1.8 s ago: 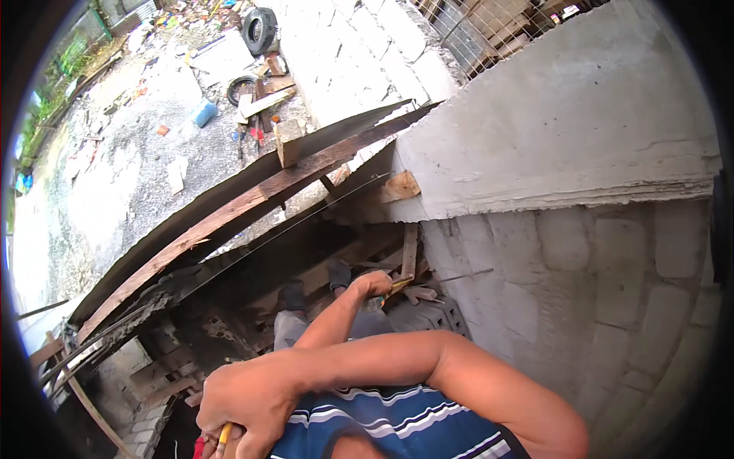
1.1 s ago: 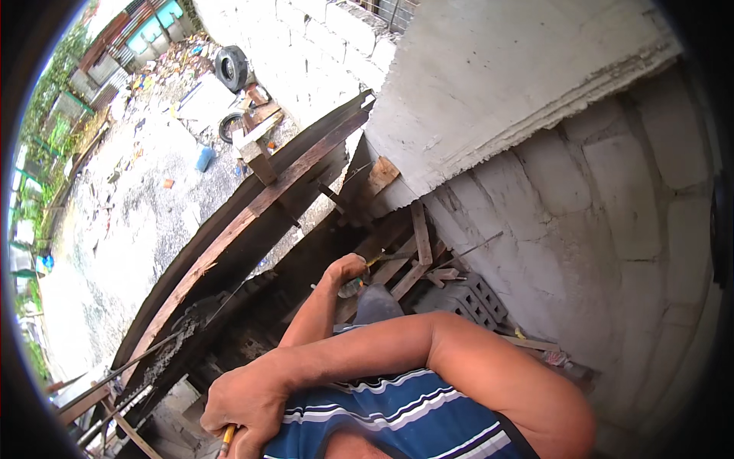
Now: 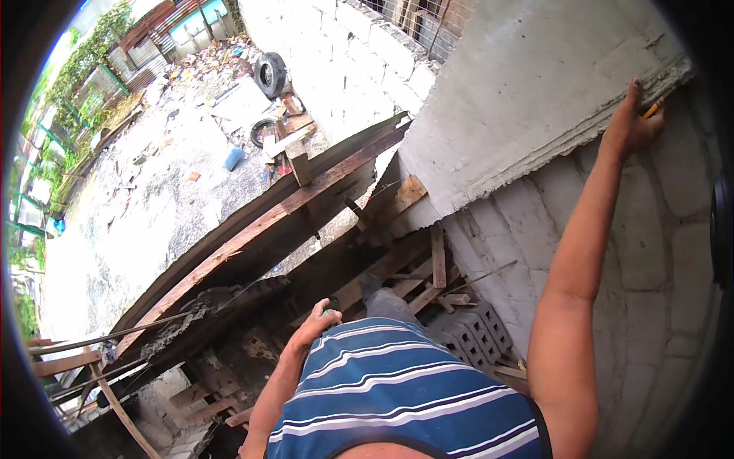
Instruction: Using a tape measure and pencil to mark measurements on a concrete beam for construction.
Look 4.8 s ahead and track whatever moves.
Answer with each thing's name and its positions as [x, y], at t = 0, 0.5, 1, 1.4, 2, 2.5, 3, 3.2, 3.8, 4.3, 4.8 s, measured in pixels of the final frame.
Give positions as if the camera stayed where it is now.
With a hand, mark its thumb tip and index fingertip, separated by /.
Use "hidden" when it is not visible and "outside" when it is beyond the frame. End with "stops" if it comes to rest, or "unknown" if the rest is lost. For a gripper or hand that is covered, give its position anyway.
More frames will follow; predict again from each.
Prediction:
teal and yellow tape measure: [329, 312] [251, 168] [270, 127] [276, 133] [272, 137] [272, 137] [273, 136] [274, 135] [284, 131] hidden hidden
yellow pencil: [651, 110] [663, 124] hidden hidden hidden hidden hidden hidden [638, 169] [425, 186] [425, 180]
left hand: [339, 314]/[327, 300] [272, 160]/[245, 157] [286, 120]/[254, 112] [290, 130]/[267, 118] [286, 133]/[266, 124] [285, 135]/[265, 126] [286, 135]/[266, 126] [288, 133]/[267, 125] [295, 131]/[276, 122] stops
right hand: [633, 75]/[656, 102] [631, 92]/[651, 106] [665, 114]/[675, 130] [647, 95]/[669, 102] [647, 96]/[675, 104] [651, 100]/[679, 109] unknown

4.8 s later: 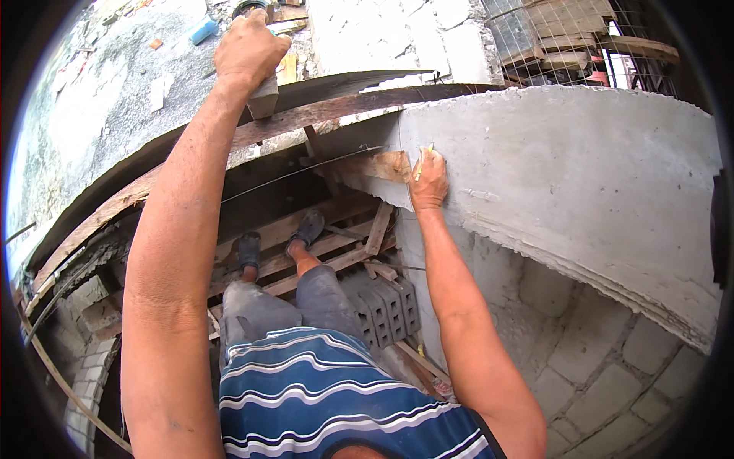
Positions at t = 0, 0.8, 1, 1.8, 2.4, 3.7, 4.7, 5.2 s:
teal and yellow tape measure: hidden [268, 32] [268, 31] [262, 27] hidden [306, 209] [342, 223] [343, 212]
yellow pencil: [419, 168] [418, 166] [417, 167] [364, 247] [344, 312] [320, 230] hidden hidden
left hand: [282, 37]/[260, 17] [280, 37]/[261, 18] [283, 38]/[259, 19] [279, 37]/[263, 17] [278, 25]/[257, 0] [305, 208]/[293, 182] [188, 149]/[174, 118] [193, 143]/[161, 116]
right hand: [421, 161]/[424, 148] [420, 159]/[425, 147] [417, 159]/[424, 147] [360, 249]/[366, 251] [345, 320]/[346, 321] [291, 262]/[321, 200] [336, 227]/[349, 222] [338, 212]/[347, 209]

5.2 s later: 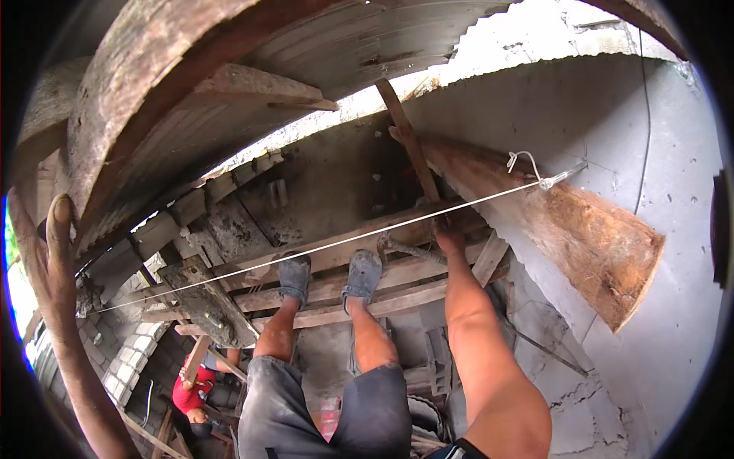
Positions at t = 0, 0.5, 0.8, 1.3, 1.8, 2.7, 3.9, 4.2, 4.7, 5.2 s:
claw hammer with wrapped handle: [409, 249] [409, 249] [409, 249] [399, 251] [394, 250] [435, 403] [489, 417] [489, 408] [495, 402] [496, 403]
long metal nail: [567, 173] [567, 173] [567, 173] [567, 173] [567, 173] [567, 173] [542, 161] [542, 163] [546, 167] [545, 169]
white guide string: [315, 249] [315, 249] [315, 249] [315, 249] [315, 249] [315, 249] [226, 238] [220, 246] [214, 250] [221, 249]
right hand: [433, 223]/[448, 217] [433, 223]/[455, 207] [428, 242]/[438, 231] [411, 262]/[415, 252] [401, 263]/[408, 246] [420, 413]/[446, 399] [473, 428]/[485, 419] [475, 420]/[487, 411] [481, 413]/[492, 405] [480, 415]/[491, 407]

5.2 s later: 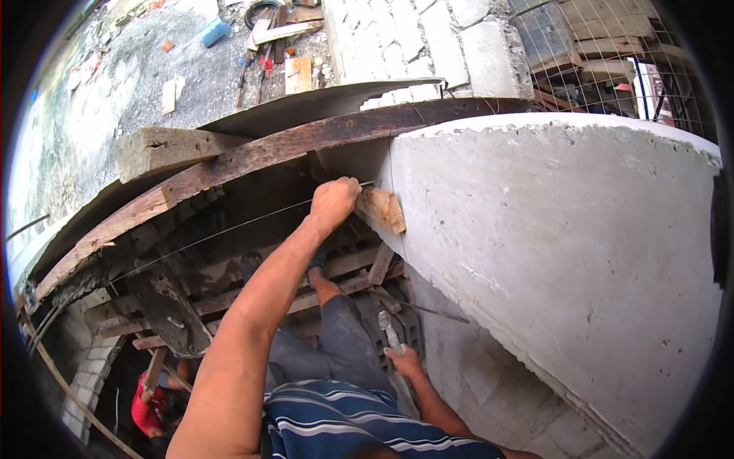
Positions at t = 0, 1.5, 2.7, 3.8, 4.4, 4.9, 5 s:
claw hammer with wrapped handle: [393, 339] [330, 319] [265, 319] [346, 328] [423, 316] [416, 301] [386, 289]
long metal nail: [366, 184] [307, 348] hidden [299, 333] [355, 285] [374, 308] [360, 310]
white guide string: [218, 233] [153, 347] [142, 352] [154, 338] [182, 309] [188, 328] [179, 336]
left hand: [357, 189]/[352, 190] [296, 348]/[296, 340] [244, 370]/[255, 363] [314, 356]/[311, 351] [358, 295]/[352, 288] [359, 309]/[361, 302] [359, 321]/[358, 311]
right hand: [385, 350]/[396, 350] [323, 354]/[331, 336] [264, 361]/[274, 352] [318, 352]/[327, 338] [395, 332]/[405, 330] [387, 318]/[402, 307] [362, 316]/[376, 301]

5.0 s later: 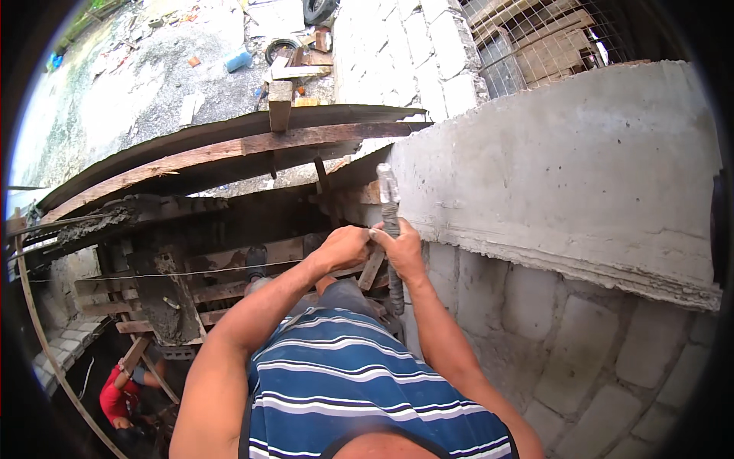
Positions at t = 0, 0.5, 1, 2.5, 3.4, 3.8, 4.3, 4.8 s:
claw hammer with wrapped handle: [390, 215] [320, 202] [319, 189] [440, 169] [424, 151] [419, 150] [412, 150] [404, 153]
long metal nail: [372, 231] hidden hidden [409, 165] [414, 161] [411, 159] stops
white guide string: [201, 272] [192, 259] [208, 240] [251, 191] [258, 187] stops
left hand: [368, 247]/[367, 243] [333, 232]/[328, 226] [345, 216]/[350, 219] [407, 161]/[405, 162] [414, 158]/[413, 160] stops
right hand: [373, 233]/[382, 227] [335, 221]/[340, 212] [336, 207]/[342, 197] [434, 185]/[444, 187] [424, 166]/[431, 138] [420, 167]/[427, 140] [423, 171]/[424, 142] [413, 171]/[410, 140]

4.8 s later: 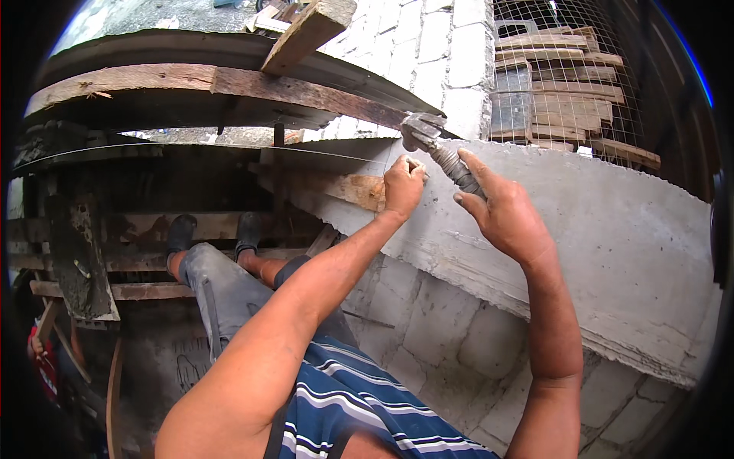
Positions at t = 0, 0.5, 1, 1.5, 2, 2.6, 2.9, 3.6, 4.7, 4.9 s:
claw hammer with wrapped handle: [454, 168] [439, 182] [461, 175] [383, 208] [417, 203] [440, 232] [430, 235] [420, 275] [393, 202] [427, 219]
long metal nail: [414, 168] [405, 159] [395, 151] [322, 211] [340, 214] [355, 241] [342, 302] [325, 386] [307, 293] [352, 315]
white guide string: [212, 145] [217, 149] [214, 136] [95, 232] [22, 257] hidden hidden hidden hidden hidden
left hand: [422, 165]/[419, 167] [419, 176]/[419, 174] [401, 151]/[399, 154] [341, 225]/[341, 221] [241, 388]/[213, 295] [361, 297]/[346, 290] [350, 334]/[333, 302] [320, 372]/[317, 361] [276, 340]/[266, 329] [274, 283]/[270, 277]
right hand: [461, 196]/[466, 155] [456, 215]/[447, 170] [456, 207]/[472, 167] [353, 251]/[366, 232] [360, 260]/[375, 227] [366, 301]/[390, 265] [361, 296]/[380, 273] [373, 350]/[368, 311] [343, 245]/[356, 227] [377, 262]/[378, 237]

